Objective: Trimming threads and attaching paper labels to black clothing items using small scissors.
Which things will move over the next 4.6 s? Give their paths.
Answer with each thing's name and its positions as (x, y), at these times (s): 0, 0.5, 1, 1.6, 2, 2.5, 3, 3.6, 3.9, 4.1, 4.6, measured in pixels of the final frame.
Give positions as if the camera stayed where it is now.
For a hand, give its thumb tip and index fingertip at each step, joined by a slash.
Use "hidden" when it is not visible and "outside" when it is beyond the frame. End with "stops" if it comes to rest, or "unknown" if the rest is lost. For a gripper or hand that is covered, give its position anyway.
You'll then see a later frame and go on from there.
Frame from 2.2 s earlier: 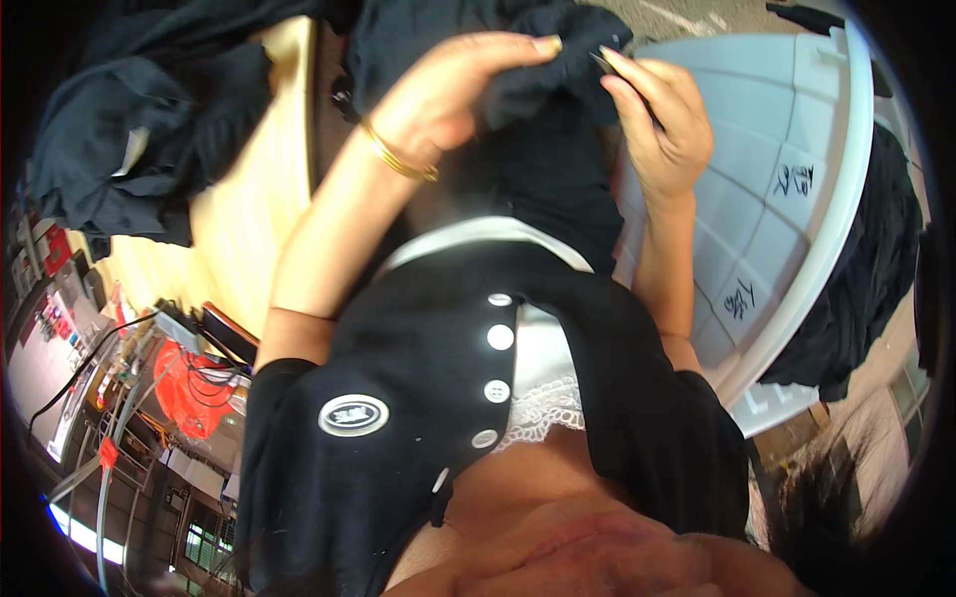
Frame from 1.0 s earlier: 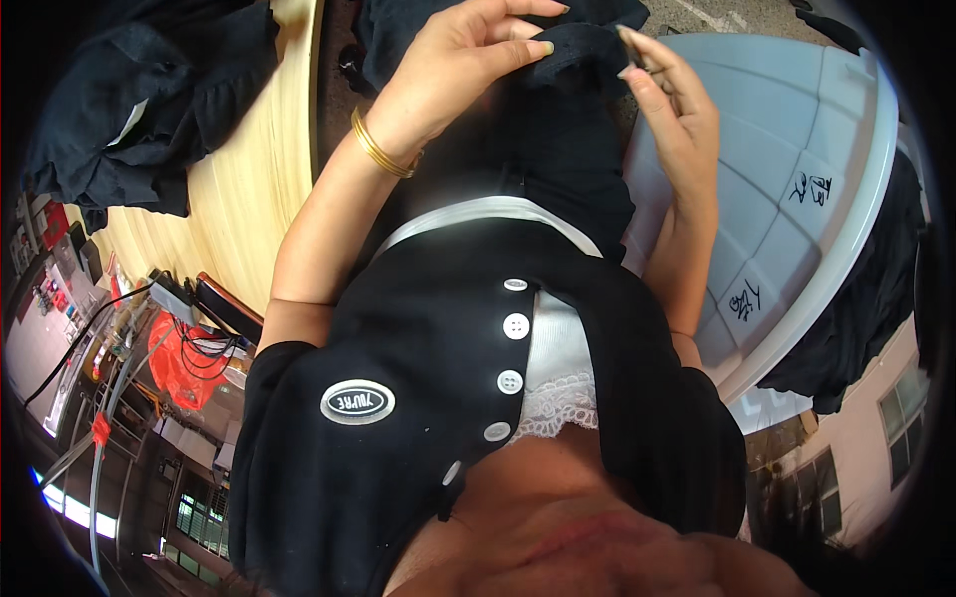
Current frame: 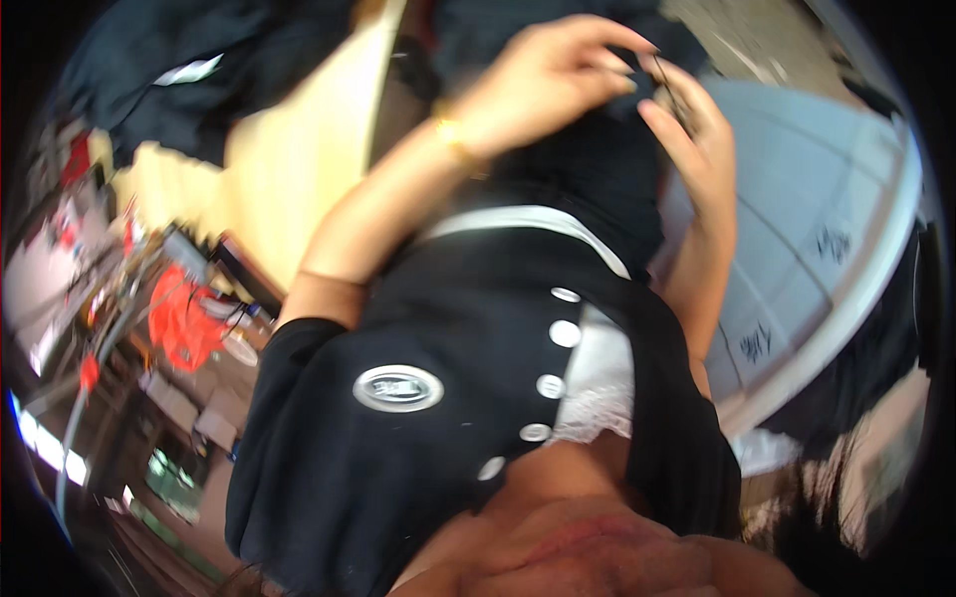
small black thread snips: (666, 90) (718, 94) (626, 99) (697, 110) (728, 121) (712, 124) (721, 119) (719, 131) stops
black garment: (568, 52) (593, 72) (589, 75) (548, 8) outside outside outside (255, 0) outside (221, 9) outside
small bundle of black garments: (187, 75) (187, 75) (187, 75) (187, 75) (187, 75) (187, 75) (187, 75) (210, 86) (179, 105) (151, 125) (169, 116)
left hand: (619, 83)/(644, 54) (581, 82)/(591, 67) (583, 68)/(606, 37) (606, 124)/(593, 88) unknown
right hand: (649, 107)/(651, 81) (682, 76)/(690, 65) (610, 112)/(608, 73) (672, 95)/(675, 65) (737, 90)/(741, 67) (727, 97)/(727, 77) (732, 91)/(733, 73) (733, 104)/(734, 88) stops

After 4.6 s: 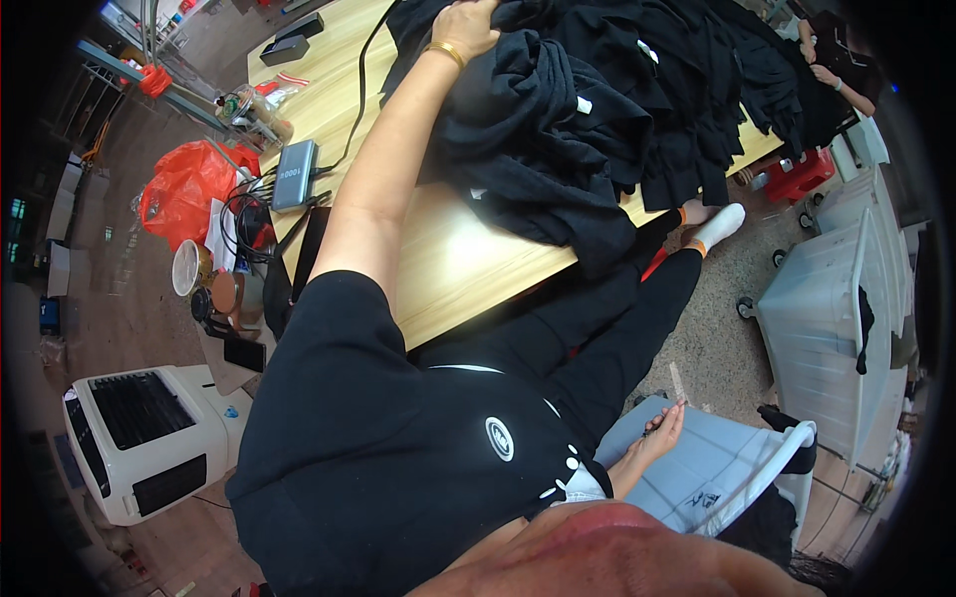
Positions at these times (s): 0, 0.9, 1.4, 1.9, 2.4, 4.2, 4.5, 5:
small black thread snips: (657, 422) (646, 427) (645, 423) (629, 441) (614, 457) (645, 451) (645, 400) (627, 364)
black garment: (530, 112) (495, 86) (579, 64) (714, 427) (794, 235) hidden hidden hidden
small bundle of black garments: (515, 157) (516, 126) (614, 112) (668, 421) (790, 235) hidden hidden hidden
large heap of black garments: (672, 97) (672, 97) (672, 97) (672, 97) (672, 97) (672, 97) (672, 97) (617, 85)
left hand: (492, 28)/(488, 10) (407, 29)/(423, 31) outside (734, 416)/(753, 393) unknown
right hand: (676, 408)/(681, 400) (664, 415)/(668, 407) (666, 411)/(669, 403) (651, 450)/(652, 446) (637, 445)/(638, 441) (664, 445)/(669, 433) (664, 392)/(666, 379) (638, 352)/(635, 338)

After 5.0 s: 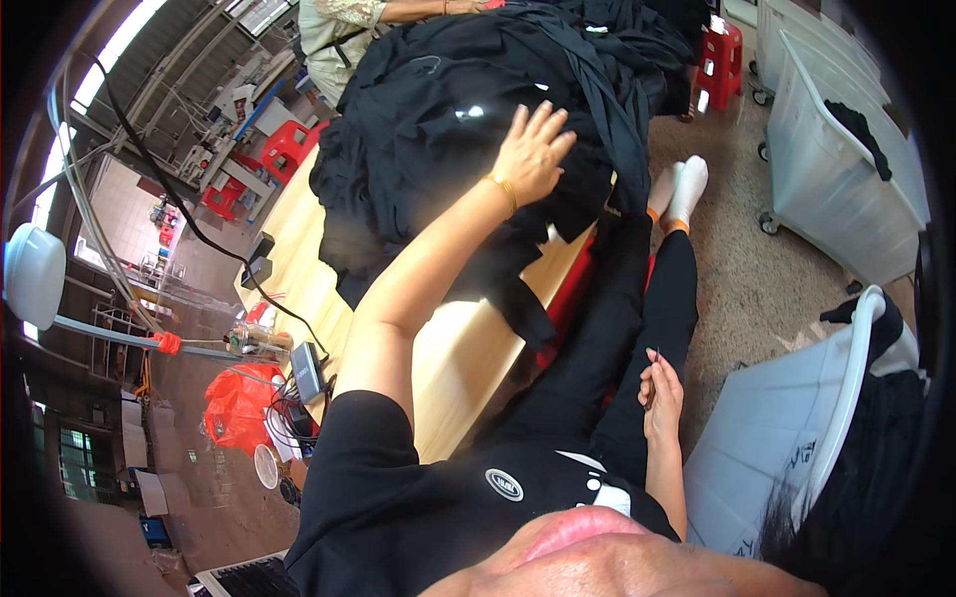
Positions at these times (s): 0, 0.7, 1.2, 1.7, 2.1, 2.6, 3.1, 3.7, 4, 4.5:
small black thread snips: (653, 379) (653, 385) (651, 383) (651, 390) (652, 386) (652, 385) (656, 366) (793, 284) hidden hidden
large heap of black garments: (448, 179) (457, 203) (440, 206) (450, 186) (447, 189) (453, 205) (407, 272) stops
left hand: (559, 172)/(572, 136) (465, 180)/(470, 166) (500, 192)/(487, 156) (543, 160)/(575, 113) (556, 149)/(560, 137) (512, 198)/(520, 181) (594, 272)/(613, 254) (636, 363)/(652, 359) (633, 369)/(648, 364) (643, 385)/(659, 377)
right hand: (656, 363)/(649, 351) (656, 370)/(649, 358) (653, 371)/(647, 358) (655, 375)/(649, 362) (655, 374)/(649, 361) (657, 373)/(648, 360) (659, 371)/(648, 356) (795, 270)/(782, 260) (889, 367)/(902, 371) (888, 446)/(887, 436)

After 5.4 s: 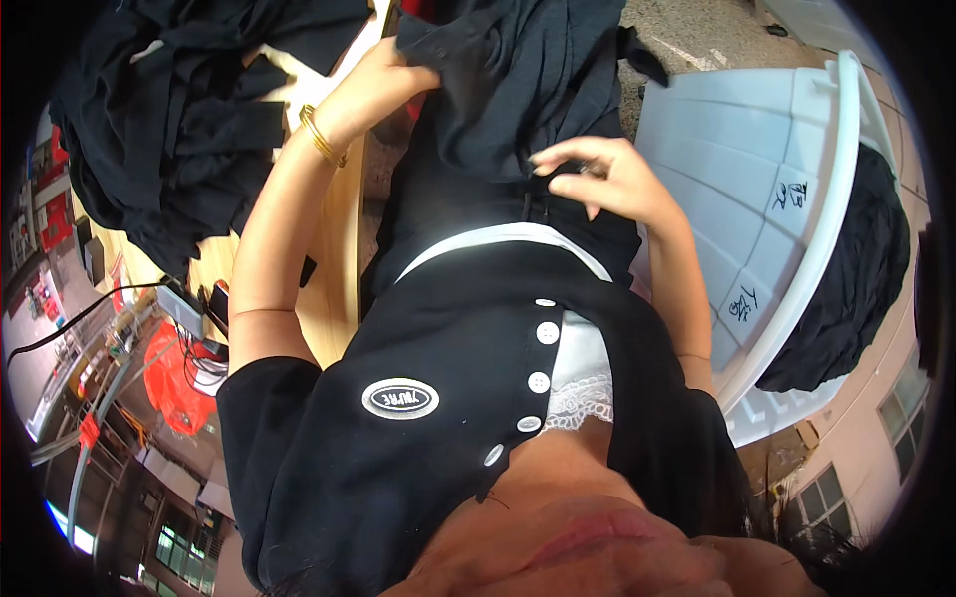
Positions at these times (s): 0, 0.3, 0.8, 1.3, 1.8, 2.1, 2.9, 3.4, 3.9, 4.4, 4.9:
small black thread snips: (575, 167) (623, 95) (557, 74) (630, 66) (619, 131) (661, 125) (650, 126) (651, 136) (640, 110) (630, 105) (672, 118)
black garment: (515, 82) (517, 84) (516, 96) (529, 87) (560, 100) (577, 111) (558, 110) (561, 111) (580, 105) (574, 109) (583, 112)
left hand: (433, 68)/(439, 62) (429, 14)/outside (452, 41)/outside (496, 82)/(484, 76) (579, 93)/(601, 81) (583, 75)/(622, 60) (582, 72)/(587, 78) (568, 46)/(578, 41) (601, 43)/(615, 47) (595, 49)/(607, 55) (593, 51)/(579, 60)
right hand: (556, 182)/(540, 158) (592, 93)/(571, 76) (523, 78)/(524, 41) (583, 60)/(576, 38) (570, 130)/(602, 103) (630, 119)/(625, 94) (615, 117)/(616, 83) (613, 139)/(608, 113) (616, 107)/(625, 71) (612, 110)/(622, 77) (630, 105)/(636, 104)

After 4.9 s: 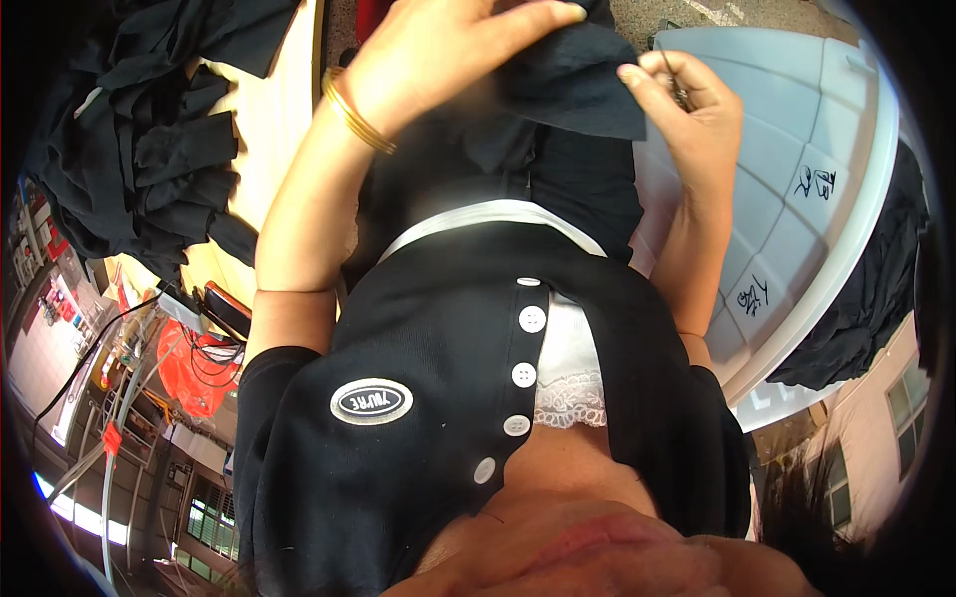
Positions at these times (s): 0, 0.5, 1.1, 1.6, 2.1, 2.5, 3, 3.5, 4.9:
small black thread snips: (677, 87) (609, 61) (592, 96) (572, 92) (570, 90) (622, 83) (684, 60) (588, 54) hidden
black garment: (560, 82) (523, 93) (525, 99) (516, 104) (514, 106) (531, 115) (562, 83) (519, 82) hidden
left hand: (564, 8)/(550, 18) (527, 40)/(541, 46) (519, 72)/(527, 62) (517, 80)/(526, 79) (521, 80)/(533, 76) (552, 61)/(562, 57) (526, 36)/(531, 35) (519, 16)/(542, 24) unknown
right hand: (621, 70)/(631, 67) (601, 67)/(603, 25) (570, 104)/(568, 65) (556, 104)/(551, 64) (560, 98)/(549, 59) (574, 74)/(574, 30) (640, 58)/(646, 40) (571, 58)/(571, 10) (667, 68)/(670, 41)

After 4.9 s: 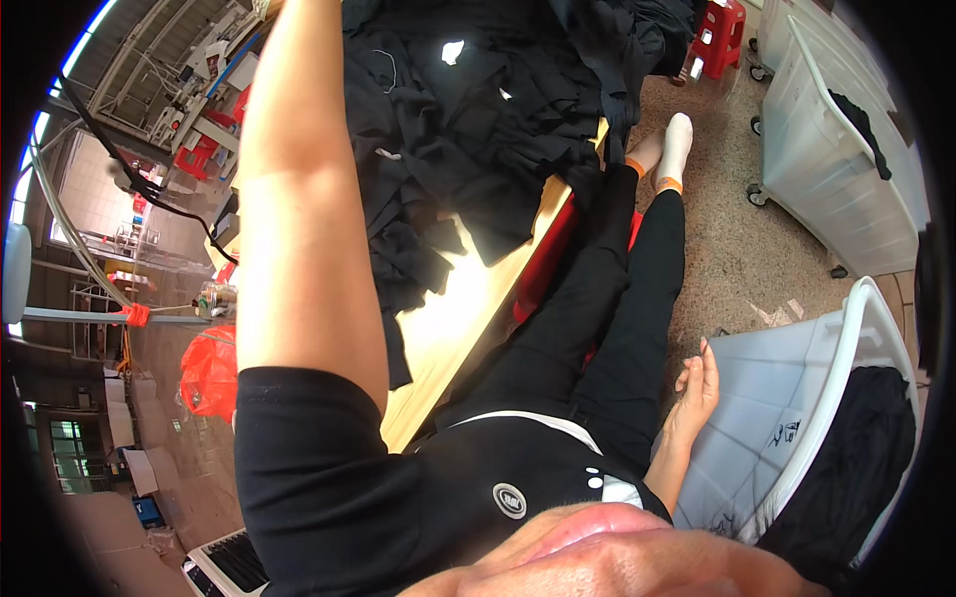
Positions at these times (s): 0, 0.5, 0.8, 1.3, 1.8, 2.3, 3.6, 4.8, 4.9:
small black thread snips: hidden (775, 298) (829, 402) (850, 490) hidden hidden hidden (714, 484) (713, 489)
black garment: hidden hidden hidden (830, 490) (861, 491) hidden (584, 337) (661, 352) (666, 374)
left hand: outside (613, 132)/(619, 82) (661, 223)/(687, 175) (627, 228)/(647, 186) (658, 284)/(681, 243) (684, 308)/(706, 268) (547, 270)/(558, 268) (732, 459)/(745, 451) (719, 345)/(727, 342)
right hand: (696, 360)/(704, 342) (753, 288)/(765, 256) (873, 314)/(870, 309) (836, 481)/(873, 485) (875, 445)/(891, 448) unknown

